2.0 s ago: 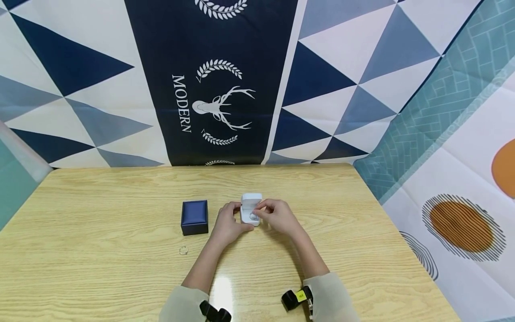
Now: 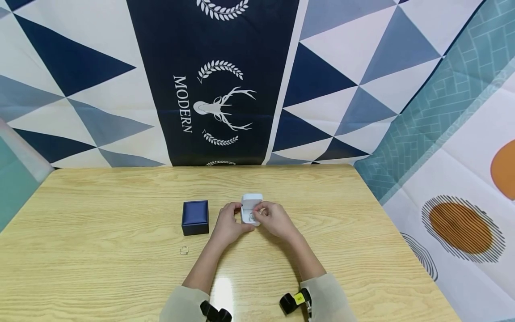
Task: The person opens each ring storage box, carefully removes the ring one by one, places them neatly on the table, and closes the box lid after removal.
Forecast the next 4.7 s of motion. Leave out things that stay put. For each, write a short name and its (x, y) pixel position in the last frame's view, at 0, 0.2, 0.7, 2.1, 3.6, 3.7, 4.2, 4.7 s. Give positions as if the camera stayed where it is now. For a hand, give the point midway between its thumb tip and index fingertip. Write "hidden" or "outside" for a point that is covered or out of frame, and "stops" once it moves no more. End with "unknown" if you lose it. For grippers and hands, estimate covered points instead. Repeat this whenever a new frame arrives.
silver ring: (252, 216) (252, 217) (251, 218) (248, 239) (240, 252) stops
right hand: (262, 213) (261, 214) (259, 217) (255, 236) (248, 249) stops

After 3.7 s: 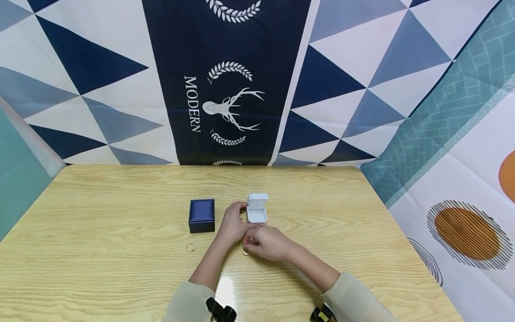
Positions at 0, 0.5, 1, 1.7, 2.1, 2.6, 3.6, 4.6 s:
right hand: (253, 248) (253, 248) (253, 248) (263, 232) (274, 217) (279, 202) (276, 191) (267, 193)

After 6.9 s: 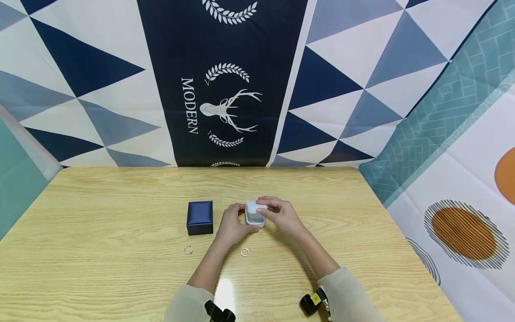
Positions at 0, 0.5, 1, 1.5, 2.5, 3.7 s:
right hand: (265, 207) (265, 208) (265, 209) (265, 211) (265, 215) (276, 202)

